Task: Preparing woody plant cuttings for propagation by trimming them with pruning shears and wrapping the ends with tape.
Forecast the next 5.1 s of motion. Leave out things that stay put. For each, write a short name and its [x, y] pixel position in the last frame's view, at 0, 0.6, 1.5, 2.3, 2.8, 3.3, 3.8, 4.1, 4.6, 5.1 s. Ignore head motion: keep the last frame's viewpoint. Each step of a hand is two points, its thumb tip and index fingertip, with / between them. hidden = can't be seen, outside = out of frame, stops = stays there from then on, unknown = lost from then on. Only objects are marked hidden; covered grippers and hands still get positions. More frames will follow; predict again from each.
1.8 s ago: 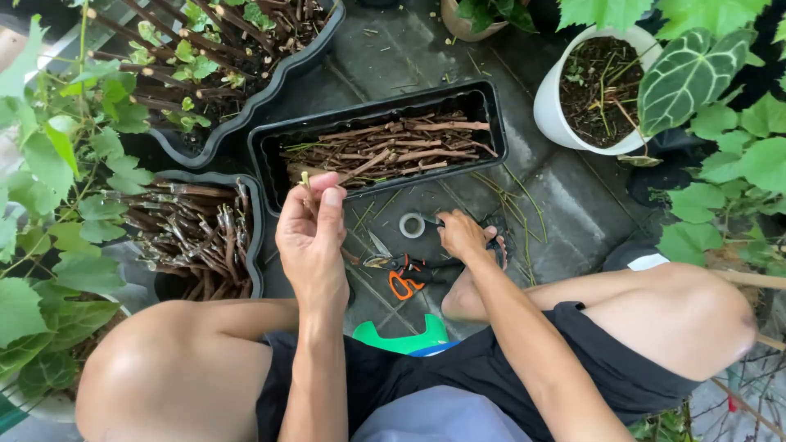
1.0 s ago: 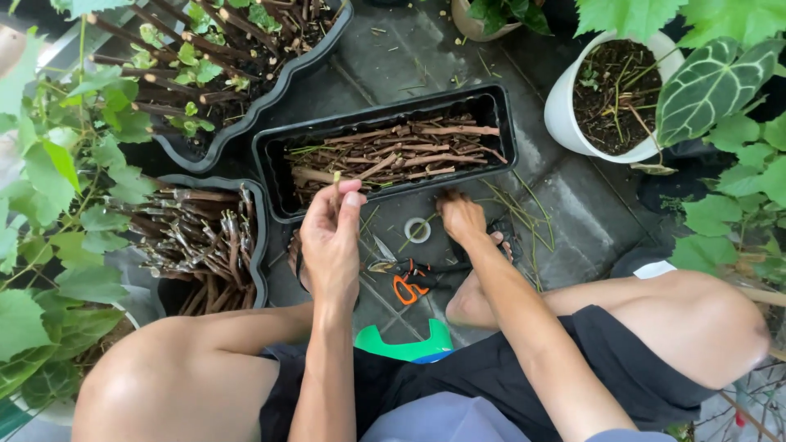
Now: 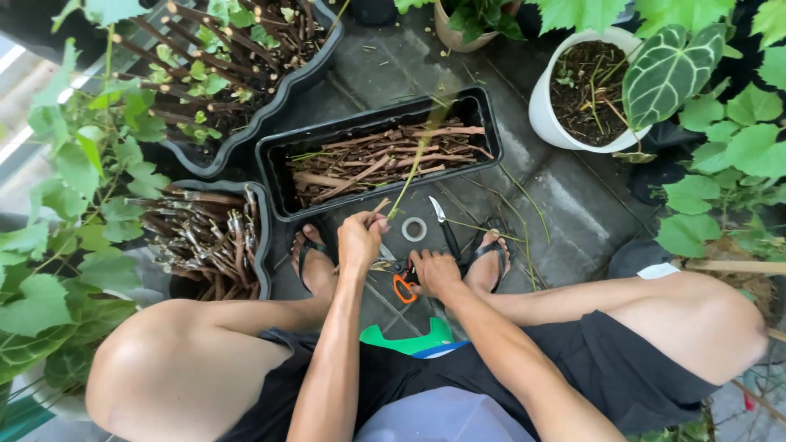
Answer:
brown woody cutting: [371, 215] [372, 195] [368, 199] [383, 203] [388, 205] [378, 200] [383, 205] [391, 210] stops
green vine shoot: [409, 179] [395, 129] [425, 158] [438, 183] [411, 209] [404, 197] [413, 205] [416, 211] stops
black and red pruning shears: [414, 270] [418, 254] [434, 241] [437, 241] [438, 243] [449, 244] [442, 240] [445, 240] stops
left hand: [384, 224]/[386, 221] [387, 204]/[390, 196] [398, 207]/[392, 197] [407, 216]/[404, 209] [411, 216]/[408, 210] [400, 205]/[399, 199] [409, 211]/[407, 204] [415, 217]/[414, 212] [417, 218]/[414, 215] [417, 219]/[413, 218]
right hand: [412, 291]/[418, 260] [411, 269]/[432, 268] [428, 265]/[434, 258] [437, 257]/[444, 249] [438, 257]/[449, 260] [430, 259]/[454, 276] [441, 249]/[445, 261] [442, 250]/[450, 266] [444, 253]/[450, 262] [446, 252]/[456, 256]

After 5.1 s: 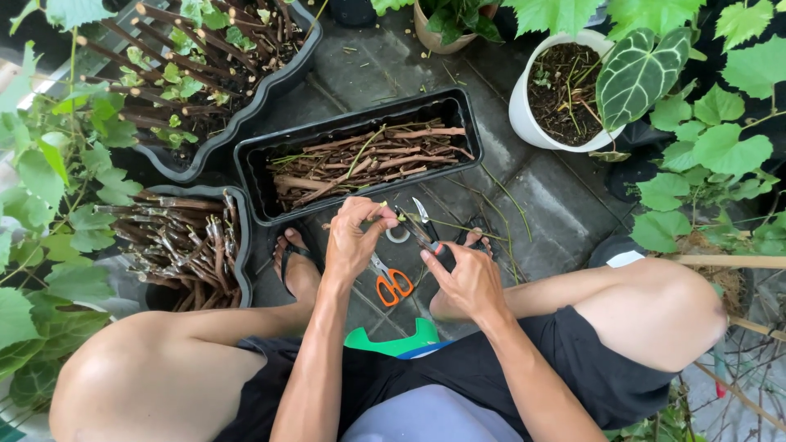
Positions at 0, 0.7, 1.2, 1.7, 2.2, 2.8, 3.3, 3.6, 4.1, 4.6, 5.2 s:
brown woody cutting: [370, 214] [356, 212] [362, 213] [362, 217] [358, 214] [376, 231] [346, 209] [338, 214] [351, 222] [357, 226] [347, 218]
green vine shoot: [398, 217] [384, 202] [390, 205] [386, 214] [381, 202] [409, 220] [385, 200] [390, 190] [396, 203] [399, 207] [373, 219]
black and red pruning shears: [431, 243] [431, 238] [424, 249] [422, 250] [426, 245] [442, 213] [437, 230] [406, 252] [409, 251] [408, 250] [400, 254]
left hand: [398, 221]/[394, 220] [384, 209]/[378, 197] [389, 212]/[390, 202] [385, 215]/[389, 209] [378, 208]/[383, 197] [411, 227]/[413, 215] [367, 202]/[360, 191] [368, 204]/[359, 198] [379, 214]/[370, 208] [384, 219]/[375, 214] [370, 213]/[365, 198]
right hand: [427, 253]/[438, 257] [424, 247]/[434, 242] [412, 258]/[423, 284] [413, 258]/[425, 286] [417, 253]/[429, 278] [416, 226]/[418, 238] [418, 236]/[424, 244] [397, 263]/[404, 278] [401, 258]/[410, 276] [402, 257]/[412, 274] [393, 264]/[412, 254]

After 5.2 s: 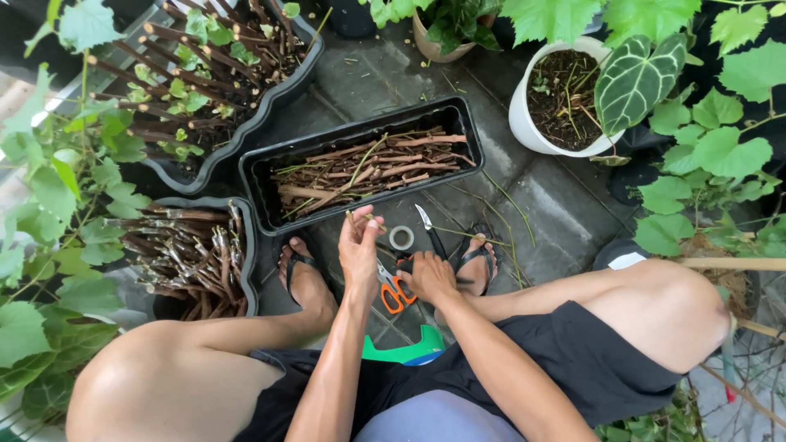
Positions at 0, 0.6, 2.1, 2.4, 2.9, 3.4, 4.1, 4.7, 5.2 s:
brown woody cutting: [354, 227] [358, 225] [339, 148] [343, 146] [343, 149] [347, 153] [336, 152] stops
green vine shoot: [379, 228] [381, 213] [387, 136] [388, 135] [388, 147] [389, 146] [387, 142] [387, 148] [383, 149]
curved grafting knife: [430, 228] [426, 220] [409, 74] [389, 75] [367, 91] [334, 101] [340, 101] [309, 122] [317, 118]
left hand: [376, 223]/[371, 208] [383, 219]/[378, 202] [389, 144]/[395, 135] [391, 144]/[396, 135] [389, 149]/[393, 145] [395, 154]/[397, 149] [394, 148]/[392, 140] [391, 155]/[387, 151] [390, 156]/[386, 150]
right hand: [399, 272]/[417, 262] [427, 244]/[440, 237] [407, 138]/[390, 131] [405, 139]/[389, 131] [403, 143]/[387, 132] [400, 152]/[385, 142] [402, 146]/[391, 134] [394, 150]/[378, 136] [389, 154]/[374, 137]

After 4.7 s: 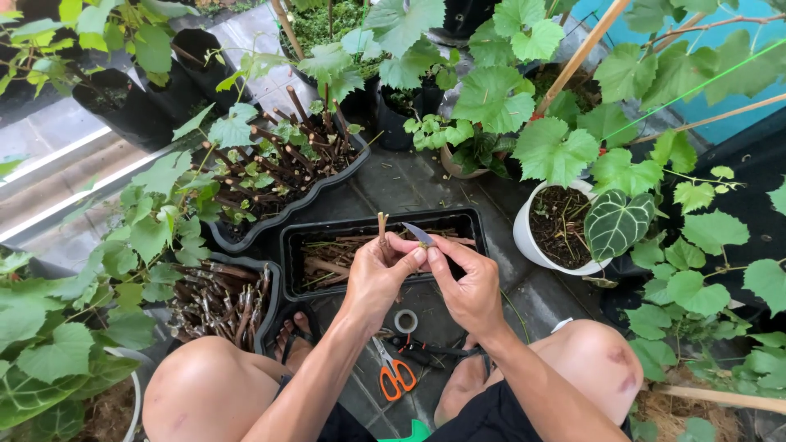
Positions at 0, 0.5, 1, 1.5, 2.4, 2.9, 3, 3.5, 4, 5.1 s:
brown woody cutting: [384, 243] [386, 246] [385, 245] [388, 246] [385, 244] [392, 249] [390, 248] [376, 247] [383, 254] [378, 273]
green vine shoot: [424, 246] [420, 246] [422, 244] [423, 247] [423, 241] [428, 247] [426, 245] [410, 240] [426, 257] [423, 267]
curved grafting knife: [432, 244] [430, 245] [432, 240] [432, 242] [449, 238] [450, 239] [449, 240] [449, 242] [459, 241] [436, 278]
left hand: [426, 251]/[423, 247] [425, 252]/[422, 247] [421, 253]/[422, 248] [426, 254]/[424, 253] [425, 253]/[420, 245] [435, 258]/[431, 246] [432, 255]/[432, 247] [412, 245]/[413, 238] [419, 264]/[420, 256] [418, 283]/[418, 275]
right hand: [431, 248]/[421, 237] [426, 250]/[416, 237] [428, 248]/[417, 237] [424, 247]/[415, 242] [431, 245]/[429, 245] [430, 248]/[430, 251] [427, 250]/[429, 255] [426, 252]/[428, 254] [435, 252]/[437, 252] [438, 275]/[426, 248]

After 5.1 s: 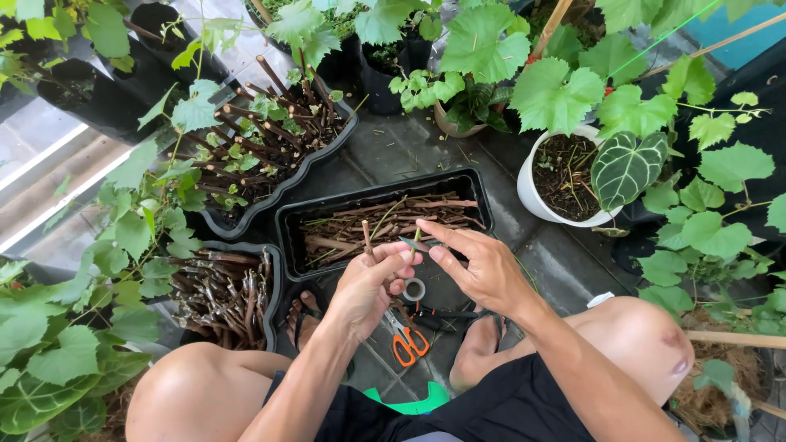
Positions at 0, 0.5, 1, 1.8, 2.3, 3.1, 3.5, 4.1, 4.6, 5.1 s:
green vine shoot: [416, 238] [416, 241] [416, 242] [416, 245] [417, 245] [415, 243] [417, 256] [417, 250] stops
curved grafting knife: [430, 249] [427, 255] [427, 255] [427, 251] [420, 256] [422, 241] [454, 236] [429, 247] [420, 258] [423, 252]
left hand: [412, 256]/[413, 246] [415, 260]/[415, 255] [415, 261]/[412, 259] [417, 263]/[413, 258] [415, 266]/[411, 265] [413, 263]/[411, 263] [412, 270]/[418, 264] [415, 261]/[418, 255] [410, 260]/[410, 262] [411, 260]/[413, 261]
right hand: [431, 245]/[417, 218] [428, 253]/[413, 219] [430, 254]/[416, 222] [428, 250]/[416, 226] [424, 259]/[415, 226] [435, 236]/[437, 217] [430, 245]/[427, 232] [434, 246]/[417, 231] stops

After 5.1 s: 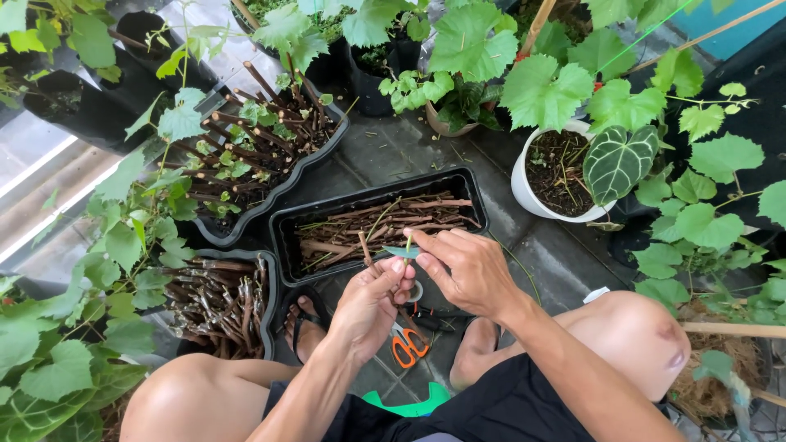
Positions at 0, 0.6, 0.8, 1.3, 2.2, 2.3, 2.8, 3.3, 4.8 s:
brown woody cutting: [368, 258] [366, 260] [365, 258] [365, 256] [362, 257] [360, 257] [369, 254] [367, 246] [331, 237]
green vine shoot: [408, 248] [406, 251] [406, 246] [407, 251] [403, 248] [402, 248] [399, 249] [397, 245] [375, 230]
curved grafting knife: [415, 253] [430, 233] [415, 255] [435, 213] [422, 245] [421, 245] [413, 253] [404, 246] [447, 195]
left hand: [404, 261]/[407, 263] [403, 267]/[408, 260] [401, 261]/[404, 260] [402, 264]/[404, 257] [403, 260]/[394, 249] [401, 258]/[393, 247] [405, 256]/[399, 253] [396, 253]/[397, 259] [373, 240]/[375, 242]
right hand: [420, 256]/[409, 236] [438, 241]/[422, 216] [423, 260]/[409, 229] [445, 219]/[428, 212] [428, 246]/[408, 235] [427, 246]/[405, 235] [419, 253]/[403, 242] [413, 252]/[398, 239] [455, 203]/[445, 191]

